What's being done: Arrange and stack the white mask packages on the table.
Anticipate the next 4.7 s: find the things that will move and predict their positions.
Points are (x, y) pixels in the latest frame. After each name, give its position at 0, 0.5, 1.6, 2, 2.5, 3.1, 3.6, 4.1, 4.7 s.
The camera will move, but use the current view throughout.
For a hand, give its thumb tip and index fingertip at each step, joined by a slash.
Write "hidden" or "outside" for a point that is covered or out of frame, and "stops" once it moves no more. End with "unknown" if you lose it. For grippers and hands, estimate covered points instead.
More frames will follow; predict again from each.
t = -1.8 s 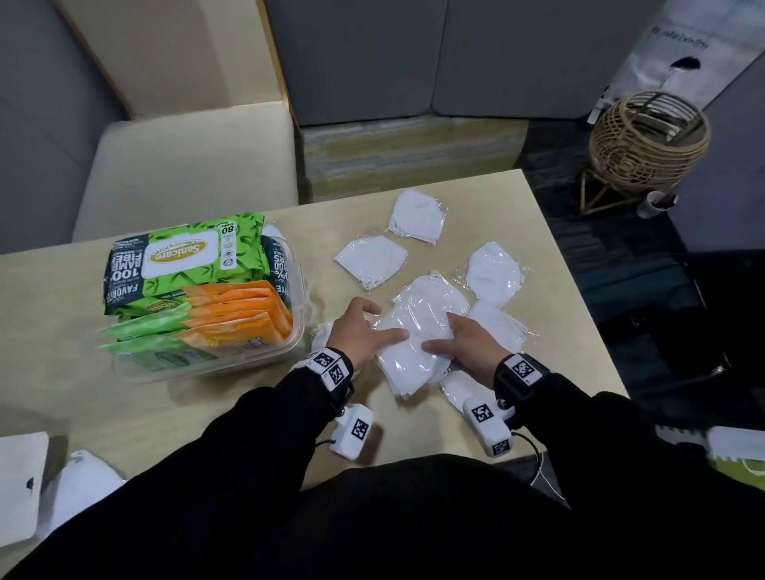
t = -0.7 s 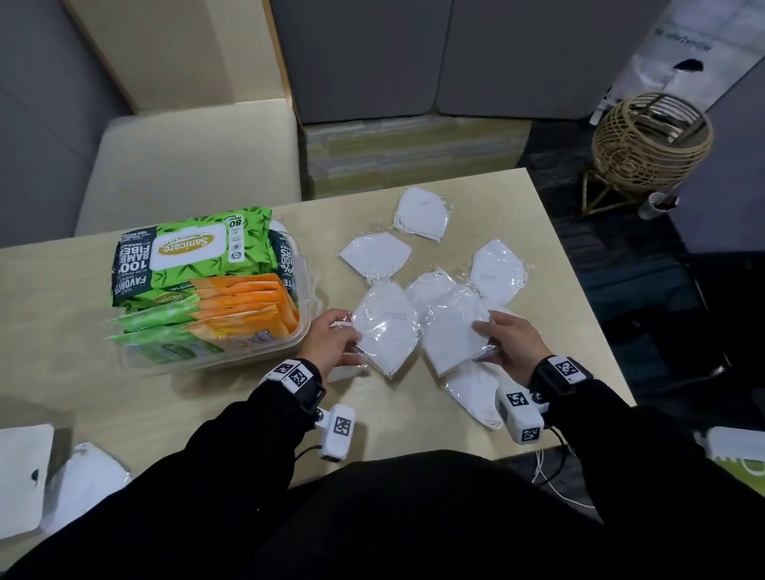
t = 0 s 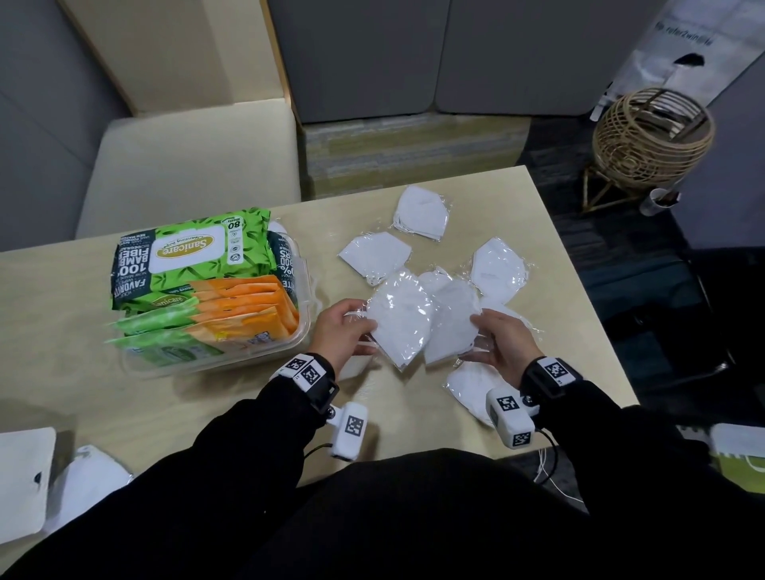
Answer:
stack of white mask packages: (452, 322) (439, 314) (407, 327) (433, 332) (442, 326) (445, 316) (434, 342) stops
white mask package: (350, 359) (350, 359) (350, 359) (357, 338) (377, 332) (401, 309) (402, 328) (403, 337) (381, 307)
left hand: (373, 323)/(371, 309) (436, 350)/(439, 330) (395, 331)/(373, 315) (347, 369)/(345, 326) (364, 321)/(350, 301) (376, 324)/(359, 279) (376, 313)/(394, 272) (382, 314)/(386, 293) (349, 303)/(328, 266)
right hand: (468, 322)/(465, 323) (459, 329)/(446, 326) (422, 332)/(422, 322) (447, 338)/(449, 328) (461, 332)/(459, 325) (453, 331)/(456, 321) (443, 338)/(448, 329) (433, 355)/(427, 337) (448, 354)/(441, 333)

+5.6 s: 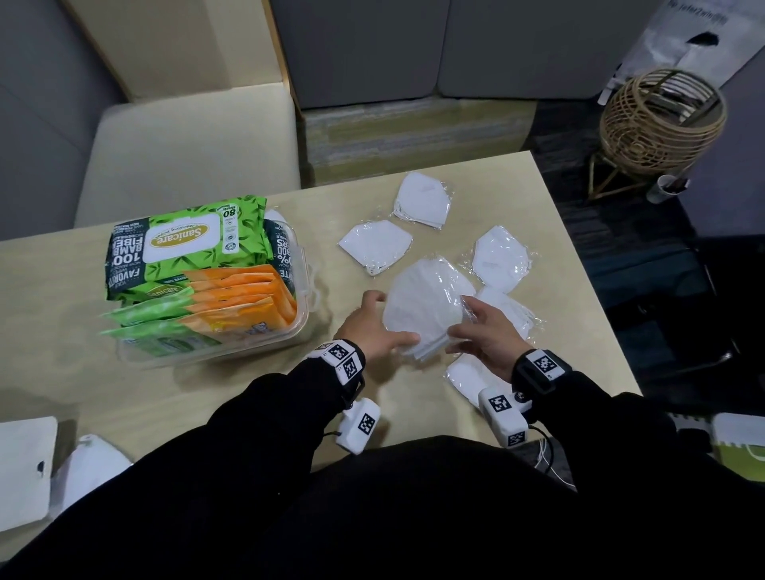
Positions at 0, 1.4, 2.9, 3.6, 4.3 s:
stack of white mask packages: (423, 311) (387, 312) (424, 325) stops
left hand: (420, 337)/(384, 298) (388, 333)/(372, 300) (408, 329)/(406, 310) (398, 332)/(396, 313) (372, 330)/(380, 308)
right hand: (446, 332)/(444, 313) (408, 328)/(407, 296) (444, 321)/(436, 316) (449, 323)/(450, 308) (485, 310)/(480, 313)

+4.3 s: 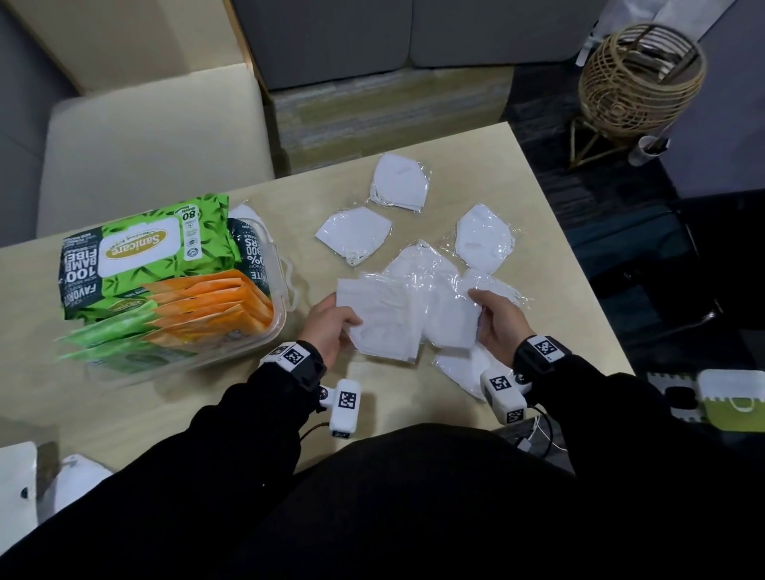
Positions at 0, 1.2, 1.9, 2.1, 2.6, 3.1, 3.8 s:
stack of white mask packages: (409, 317) (482, 309) (431, 305) (431, 303) (456, 291) (453, 290) (430, 302)
white mask package: (421, 264) (394, 261) (406, 293) hidden hidden hidden hidden
white mask package: (354, 234) (354, 234) (354, 234) (354, 234) (379, 267) (375, 277) (369, 291)
left hand: (356, 324)/(362, 301) (371, 278)/(365, 251) (393, 288)/(380, 258) (404, 271)/(386, 255) (361, 282)/(365, 258) (361, 275)/(358, 279) (367, 313)/(362, 319)
right hand: (470, 294)/(465, 298) (486, 309)/(486, 304) (429, 297)/(426, 281) (433, 301)/(431, 282) (459, 294)/(459, 284) (454, 291)/(458, 283) (427, 303)/(432, 294)

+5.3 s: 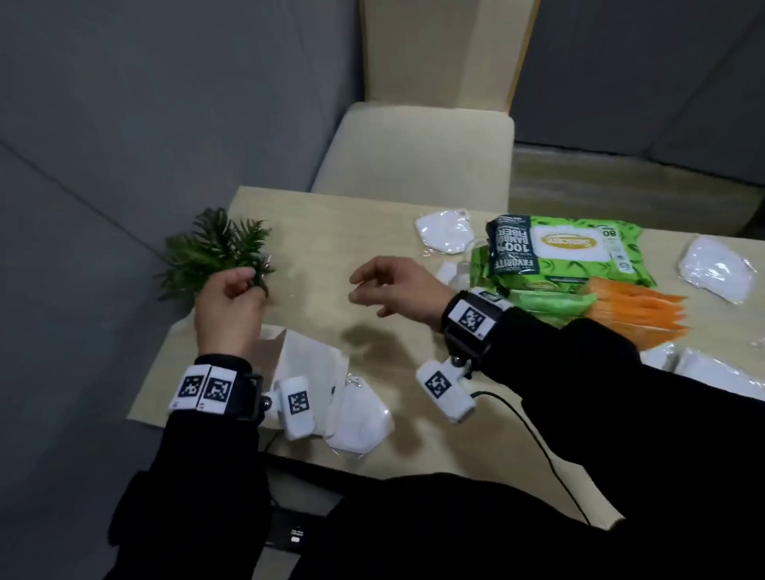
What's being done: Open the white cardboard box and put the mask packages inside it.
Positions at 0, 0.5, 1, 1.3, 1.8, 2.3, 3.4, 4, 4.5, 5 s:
stack of white mask packages: (721, 374) (721, 374) (721, 374) (721, 374) (721, 374) (721, 374) outside outside outside outside
white cardboard box: (293, 377) (278, 366) (306, 356) (365, 247) outside (738, 457) outside outside outside outside
left hand: (262, 291)/(258, 269) (275, 321)/(267, 306) (303, 298)/(306, 302) (398, 184)/(396, 155) outside (715, 431)/(723, 359) outside/(743, 331) outside outside outside/(759, 364)
right hand: (350, 297)/(355, 286) (309, 317)/(299, 326) (316, 345)/(339, 341) (400, 228)/(416, 201) outside outside outside outside outside outside

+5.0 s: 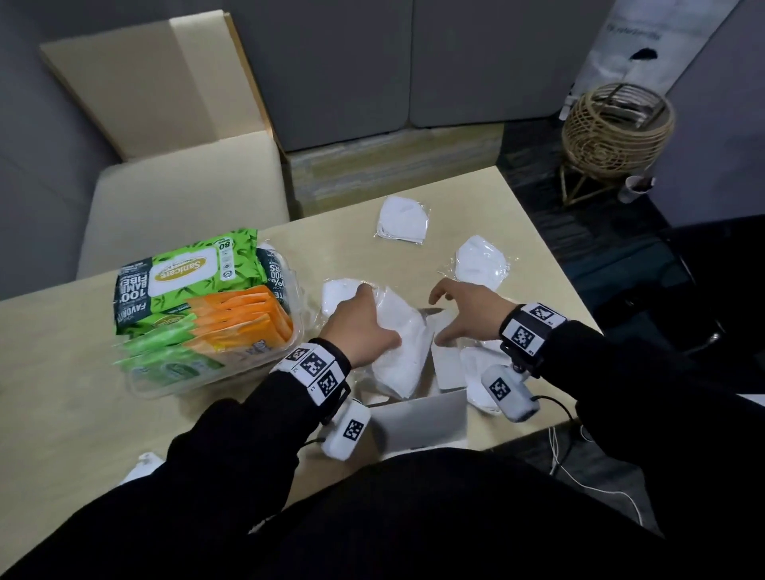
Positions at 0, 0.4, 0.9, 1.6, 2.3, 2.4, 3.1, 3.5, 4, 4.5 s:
stack of white mask packages: (398, 341) (390, 337) (392, 343) (407, 347) (418, 344) (418, 344) (417, 344) (420, 345) (416, 339) (409, 337)
white cardboard box: (416, 380) (417, 384) (414, 377) (391, 365) (396, 361) stops
left hand: (396, 335)/(373, 303) (383, 329)/(358, 295) (381, 335)/(364, 303) (426, 351)/(410, 347) (418, 342)/(416, 341) (418, 344)/(415, 345) (417, 344)/(406, 339) (414, 358)/(408, 328) (432, 342)/(407, 316) (425, 343)/(412, 330)
right hand: (441, 345)/(434, 306) (412, 360)/(418, 305) (457, 335)/(444, 325) (446, 349)/(436, 338) (453, 348)/(449, 337) (453, 349)/(449, 339) (450, 336)/(441, 318) (435, 331)/(430, 309) (438, 330)/(424, 304) (434, 331)/(421, 305)

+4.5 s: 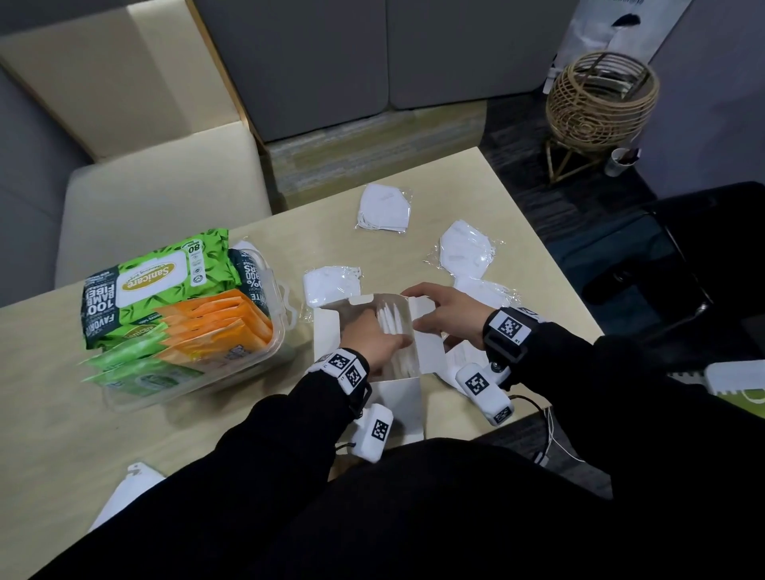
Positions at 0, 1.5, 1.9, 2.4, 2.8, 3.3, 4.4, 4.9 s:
stack of white mask packages: (393, 331) (356, 275) (371, 288) (352, 273) (369, 275) (373, 282) (367, 298) (371, 327)
white cardboard box: (381, 355) (377, 379) (377, 379) (377, 379) (377, 379) (377, 379) (377, 379) (381, 366)
left hand: (410, 336)/(397, 323) (310, 296)/(298, 266) (342, 312)/(336, 284) (303, 305)/(297, 278) (327, 311)/(318, 274) (347, 318)/(334, 276) (347, 309)/(345, 269) (355, 326)/(344, 295)
right hand: (418, 324)/(404, 297) (410, 272)/(403, 260) (393, 290)/(401, 261) (411, 286)/(416, 253) (416, 288)/(425, 251) (418, 270)/(415, 255) (382, 311)/(390, 270) (423, 324)/(415, 304)

